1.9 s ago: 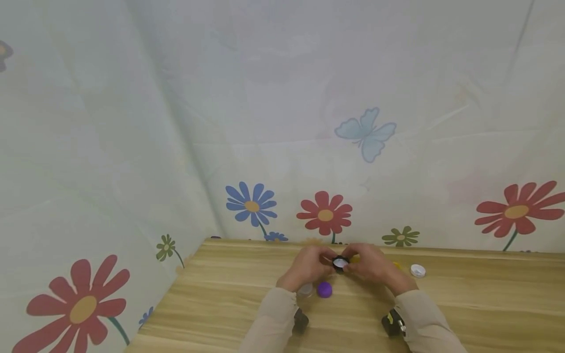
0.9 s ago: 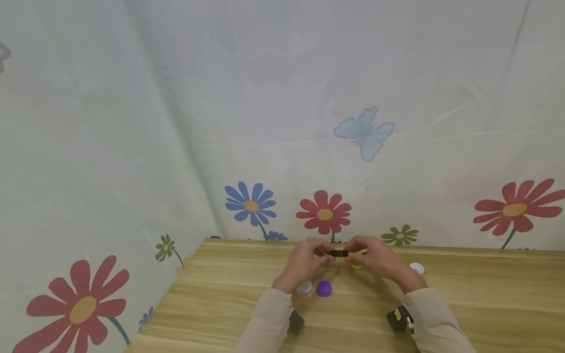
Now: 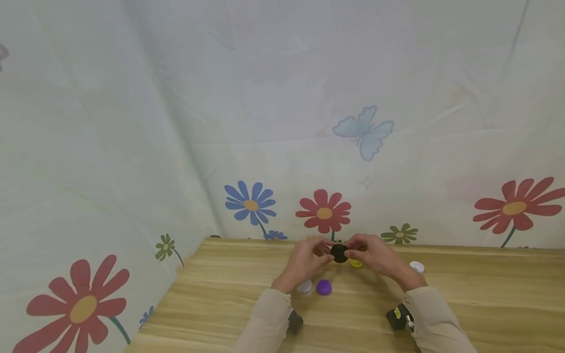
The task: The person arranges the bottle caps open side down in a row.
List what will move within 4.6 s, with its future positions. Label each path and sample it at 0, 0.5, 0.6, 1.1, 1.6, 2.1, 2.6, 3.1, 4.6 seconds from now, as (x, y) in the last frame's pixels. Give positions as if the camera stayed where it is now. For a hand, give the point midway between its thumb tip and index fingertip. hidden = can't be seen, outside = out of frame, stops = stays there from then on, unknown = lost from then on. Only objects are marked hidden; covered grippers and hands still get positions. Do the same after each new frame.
black bottle cap: (340, 253) (340, 253) (340, 253) (340, 254) (339, 256) (337, 257) (342, 264) (343, 272) (345, 284)
left hand: (327, 250) (330, 251) (330, 251) (331, 252) (332, 254) (329, 256) (334, 263) (334, 272) (334, 283)
right hand: (338, 250) (338, 248) (338, 249) (338, 249) (337, 251) (335, 257) (338, 265) (339, 273) (342, 284)

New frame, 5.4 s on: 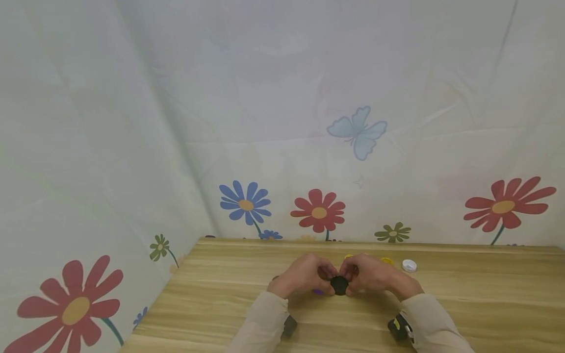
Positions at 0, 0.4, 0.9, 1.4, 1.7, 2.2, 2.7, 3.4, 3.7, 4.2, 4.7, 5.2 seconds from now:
lemon yellow bottle cap: (348, 257) (348, 257) (350, 260) (351, 258) (350, 260) (352, 263) (352, 256) (356, 258) (357, 261) (358, 263) (359, 267) (360, 275)
left hand: (329, 282) (331, 279) (335, 259) (341, 257) (341, 261) (342, 263) (342, 254) (348, 257) (349, 257) (349, 261) (350, 266) (349, 273)
right hand: (337, 283) (338, 282) (345, 257) (347, 256) (346, 258) (346, 260) (345, 254) (352, 259) (352, 259) (354, 259) (354, 267) (354, 275)

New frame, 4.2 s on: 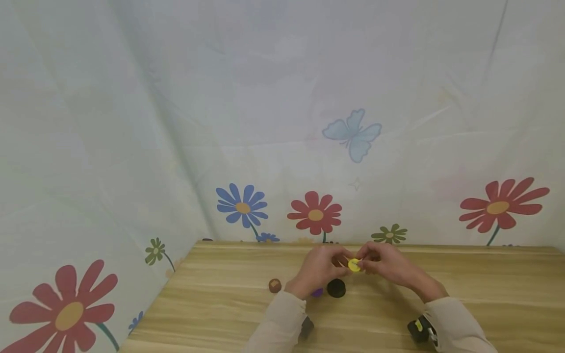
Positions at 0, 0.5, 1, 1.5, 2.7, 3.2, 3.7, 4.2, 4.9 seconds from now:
lemon yellow bottle cap: (355, 265) (356, 269) (356, 277) (357, 282) (358, 285) stops
left hand: (346, 263) (347, 268) (346, 275) (348, 281) (349, 284) (348, 285) (349, 284) (352, 260) (352, 260)
right hand: (351, 261) (351, 269) (351, 276) (353, 282) (355, 285) (355, 286) (355, 286) (359, 257) (358, 261)

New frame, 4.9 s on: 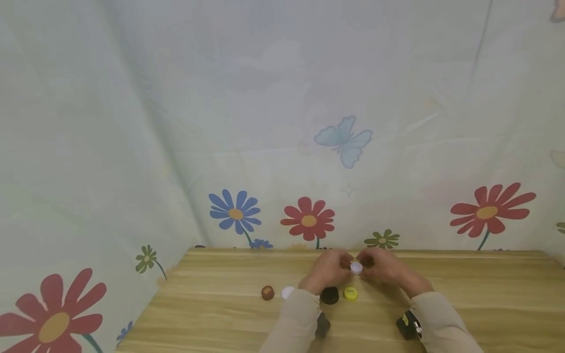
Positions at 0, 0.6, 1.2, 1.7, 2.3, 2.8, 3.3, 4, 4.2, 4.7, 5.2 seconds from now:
white bottle cap with red lettering: (357, 267) (354, 264) (363, 268) (362, 268) (365, 280) (367, 286) (368, 290) stops
left hand: (345, 265) (346, 262) (353, 264) (354, 266) (356, 279) (358, 285) (359, 289) (360, 276) (363, 270) stops
right hand: (351, 266) (348, 263) (356, 265) (356, 266) (359, 280) (362, 287) (364, 290) (371, 274) (375, 265) (372, 266) (368, 268)

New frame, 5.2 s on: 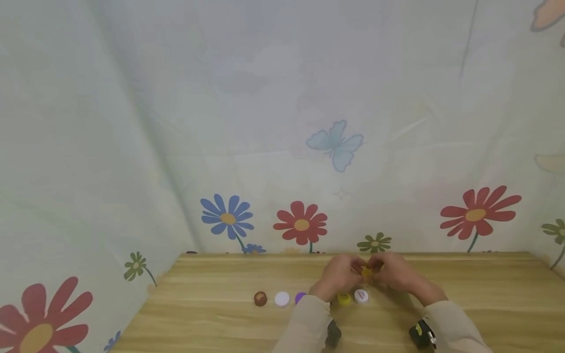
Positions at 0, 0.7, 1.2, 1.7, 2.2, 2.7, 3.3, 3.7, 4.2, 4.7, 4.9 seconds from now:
golden yellow bottle cap: (367, 272) (372, 266) (372, 267) (371, 270) (373, 272) (375, 279) (377, 287) (377, 290) stops
left hand: (357, 270) (362, 266) (362, 266) (361, 270) (363, 272) (365, 278) (367, 286) (368, 290) stops
right hand: (361, 272) (366, 267) (366, 263) (367, 270) (367, 272) (370, 278) (373, 286) (374, 289) stops

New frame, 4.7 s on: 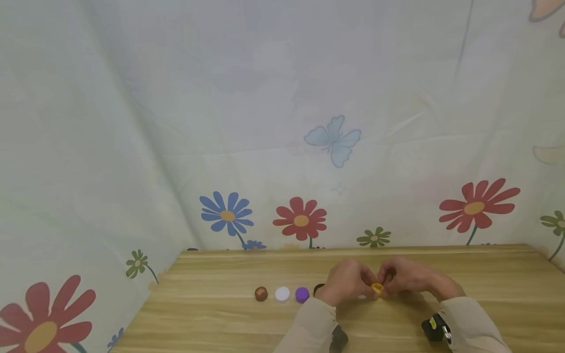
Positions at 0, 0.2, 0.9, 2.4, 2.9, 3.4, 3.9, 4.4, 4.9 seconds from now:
white bottle cap with gray mark: hidden hidden hidden (386, 271) (385, 267) (387, 266) (389, 270) (393, 280) (395, 286)
left hand: (369, 287) (369, 288) (369, 289) (375, 271) (373, 268) (378, 263) (381, 270) (384, 281) (384, 285)
right hand: (374, 286) (374, 286) (376, 285) (380, 268) (382, 267) (381, 261) (384, 268) (389, 279) (391, 283)

